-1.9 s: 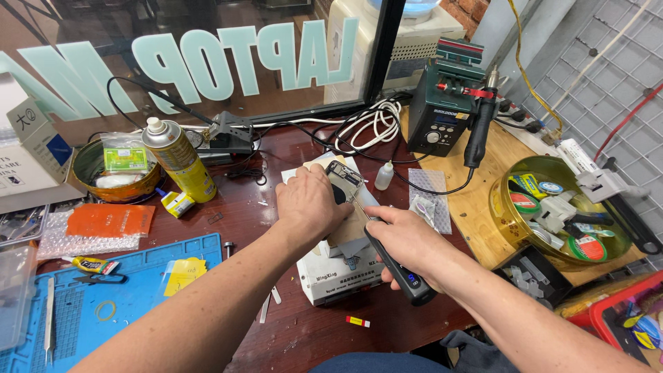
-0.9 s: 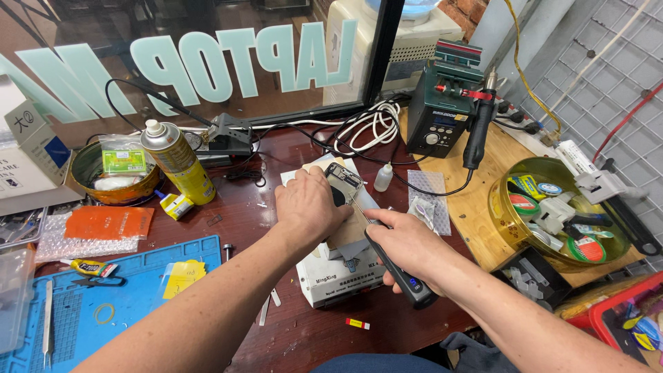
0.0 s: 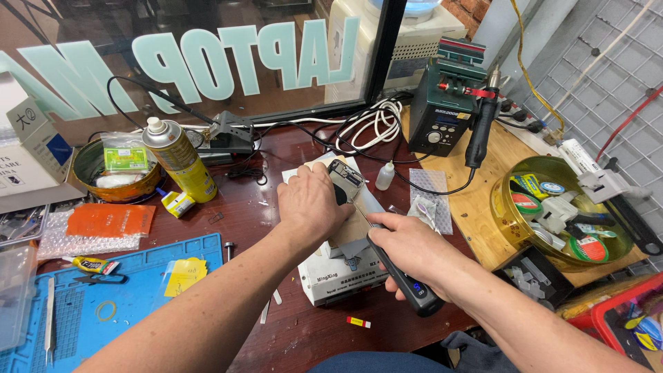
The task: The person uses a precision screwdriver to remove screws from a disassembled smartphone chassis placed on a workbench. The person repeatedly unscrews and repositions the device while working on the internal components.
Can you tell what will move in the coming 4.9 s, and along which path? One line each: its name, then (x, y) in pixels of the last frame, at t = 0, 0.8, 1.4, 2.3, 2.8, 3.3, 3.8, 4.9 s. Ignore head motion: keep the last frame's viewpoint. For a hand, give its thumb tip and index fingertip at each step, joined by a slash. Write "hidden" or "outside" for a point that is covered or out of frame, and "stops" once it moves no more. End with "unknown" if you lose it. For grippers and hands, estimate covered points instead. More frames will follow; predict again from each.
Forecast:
black electric precision screwdriver: (404, 276) (415, 266) (429, 267) (385, 283) (402, 270) (410, 269) (427, 255) (424, 248)
disassembled smartphone chassis: (335, 191) (340, 187) (347, 185) (323, 198) (323, 198) (330, 199) (342, 189) (341, 188)
left hand: (352, 211)/(319, 179) (345, 205)/(343, 207) (345, 190)/(340, 192) (239, 206)/(249, 198) (196, 234)/(196, 200) (316, 197)/(305, 201) (357, 206)/(324, 186) (357, 205)/(323, 187)
right hand: (371, 232)/(369, 217) (391, 218)/(385, 204) (401, 221)/(392, 207) (339, 255)/(311, 235) (374, 215)/(375, 206) (374, 226)/(374, 212) (387, 221)/(377, 207) (384, 214)/(374, 200)

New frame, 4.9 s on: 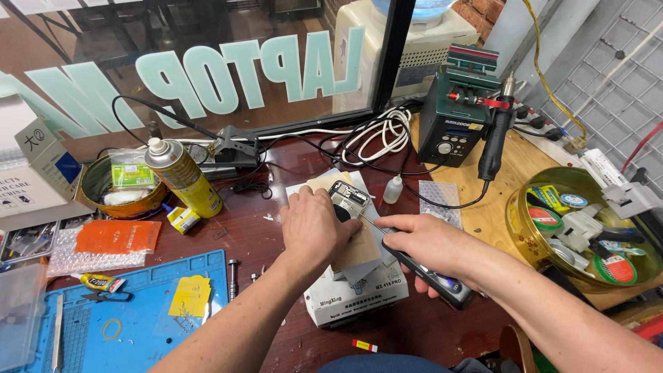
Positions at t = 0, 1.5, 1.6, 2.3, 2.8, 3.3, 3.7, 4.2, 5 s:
black electric precision screwdriver: (428, 274) (403, 262) (403, 263) (429, 276) (424, 276) stops
right hand: (385, 238)/(376, 221) (362, 227)/(353, 207) (365, 228)/(354, 209) (386, 241)/(377, 224) (385, 240)/(377, 222) (385, 239)/(377, 222) (383, 239)/(376, 223) (378, 238)/(372, 223) (380, 236)/(372, 215)

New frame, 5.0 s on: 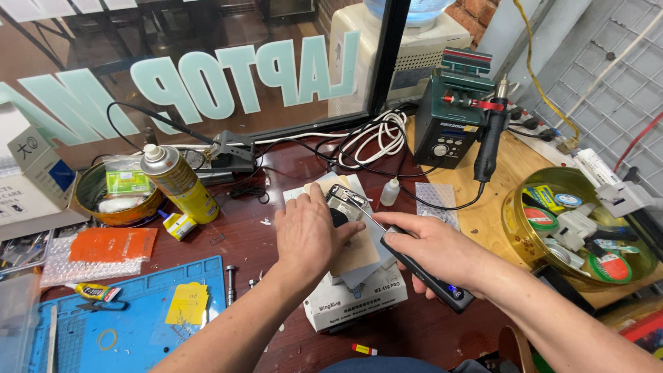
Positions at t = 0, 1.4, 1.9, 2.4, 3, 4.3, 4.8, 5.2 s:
black electric precision screwdriver: (428, 274) (433, 254) (432, 264) (430, 262) (432, 264) (424, 274) (433, 277) (430, 283)
disassembled smartphone chassis: (338, 213) (339, 226) (341, 231) (331, 231) (310, 206) (331, 218) stops
left hand: (361, 227)/(320, 201) (353, 206)/(328, 181) (364, 215)/(339, 185) (360, 203)/(336, 181) (276, 174)/(291, 175) (343, 247)/(311, 199) (333, 242)/(310, 209) (308, 223)/(345, 191)
right hand: (383, 238)/(374, 217) (413, 202)/(400, 207) (413, 212)/(401, 220) (412, 210)/(399, 215) (412, 213)/(400, 219) (387, 230)/(380, 222) (400, 229)/(395, 222) (393, 239)/(384, 230)

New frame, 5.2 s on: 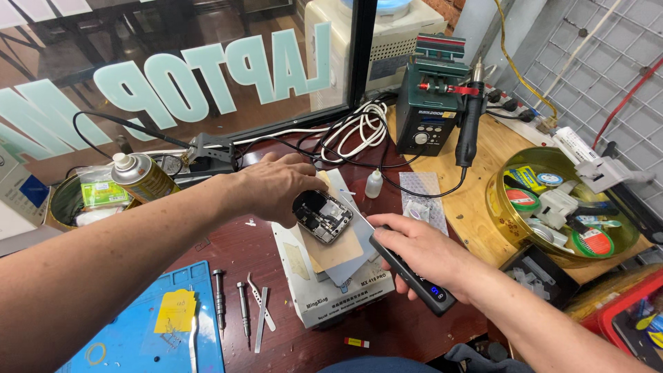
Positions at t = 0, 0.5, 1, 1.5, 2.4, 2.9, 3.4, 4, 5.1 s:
black electric precision screwdriver: (412, 273) (419, 272) (386, 231) (382, 237) (420, 264) (424, 265) (422, 267) (422, 264) (417, 262)
disassembled smartphone chassis: (315, 210) (316, 206) (315, 205) (318, 197) stops
left hand: (289, 223)/(325, 187) (325, 257)/(280, 176) (272, 187)/(269, 191) (282, 174)/(280, 179) (328, 239)/(307, 195) (337, 243)/(317, 196) (338, 229)/(320, 200) (337, 229)/(323, 202) (341, 233)/(321, 195)
right hand: (373, 232)/(365, 224) (381, 232)/(373, 224) (364, 193)/(358, 191) (358, 197)/(352, 197) (381, 227)/(370, 214) (382, 235)/(369, 219) (379, 237)/(369, 221) (378, 239)/(364, 222) (376, 234)/(359, 219)

